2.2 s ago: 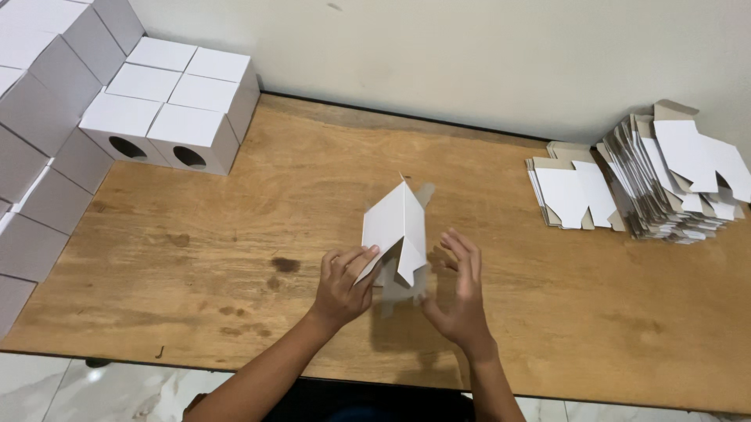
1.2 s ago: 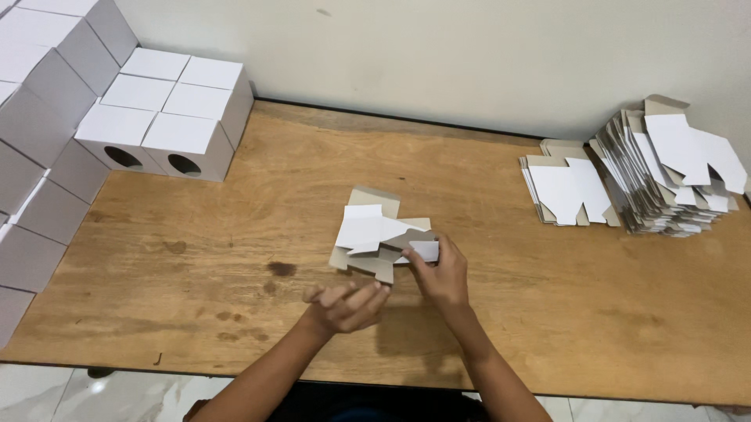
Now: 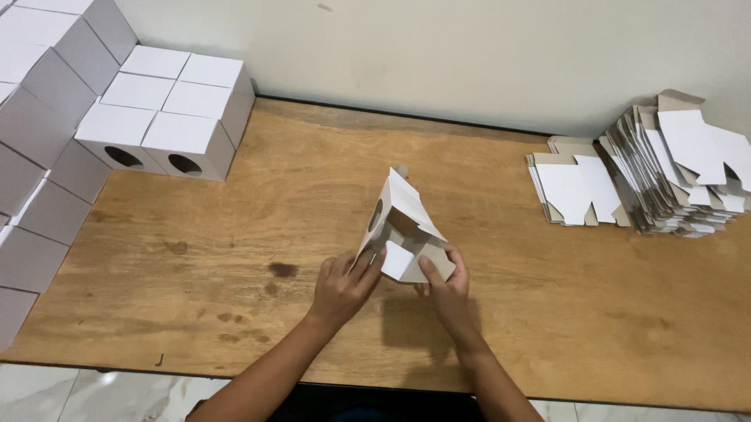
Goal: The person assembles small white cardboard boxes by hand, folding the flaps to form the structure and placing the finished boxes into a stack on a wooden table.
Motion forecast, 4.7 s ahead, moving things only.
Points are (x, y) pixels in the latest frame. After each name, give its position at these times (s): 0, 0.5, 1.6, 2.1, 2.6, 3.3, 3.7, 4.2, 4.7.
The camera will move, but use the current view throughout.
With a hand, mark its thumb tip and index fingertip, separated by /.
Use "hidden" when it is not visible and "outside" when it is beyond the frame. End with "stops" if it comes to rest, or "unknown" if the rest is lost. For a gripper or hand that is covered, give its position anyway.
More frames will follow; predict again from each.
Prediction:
white cardboard box with round hole: (399, 230) (385, 228) (389, 228) (386, 227) (386, 228) (385, 237) (388, 230) (385, 229) (405, 226)
left hand: (379, 266)/(383, 258) (374, 267)/(388, 264) (378, 269)/(386, 266) (377, 269)/(387, 267) (377, 267)/(380, 264) (379, 266)/(366, 253) (398, 302)/(367, 265) (367, 282)/(353, 257) (364, 260)/(386, 258)
right hand: (422, 259)/(429, 248) (390, 283)/(388, 275) (402, 269)/(393, 269) (405, 269)/(392, 271) (403, 285)/(415, 268) (409, 294)/(411, 252) (429, 279)/(421, 246) (427, 264)/(424, 252) (425, 257)/(426, 251)

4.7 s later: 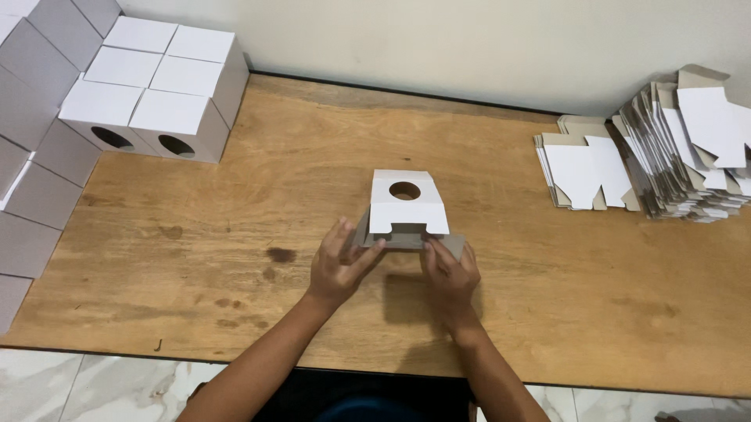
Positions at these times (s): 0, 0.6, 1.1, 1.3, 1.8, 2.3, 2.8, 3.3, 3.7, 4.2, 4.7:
white cardboard box with round hole: (406, 212) (396, 211) (408, 212) (407, 213) (404, 215) (400, 218) (396, 217) stops
left hand: (363, 247)/(386, 245) (372, 246)/(374, 248) (386, 268)/(400, 266) (376, 246)/(388, 239) (380, 248)/(389, 243) (381, 252)/(388, 248) (381, 254)/(386, 250) (379, 251)/(384, 247) (379, 254)/(387, 250) (381, 257)/(387, 254) (373, 251)/(383, 247)
right hand: (426, 244)/(428, 238) (424, 242)/(414, 248) (405, 245)/(410, 245) (407, 245)/(408, 244) (418, 242)/(422, 245) (400, 246)/(398, 248) (399, 253)/(397, 254) (402, 249)/(400, 252) (401, 251)/(399, 251) (401, 256)/(396, 258) (401, 259)/(396, 254)

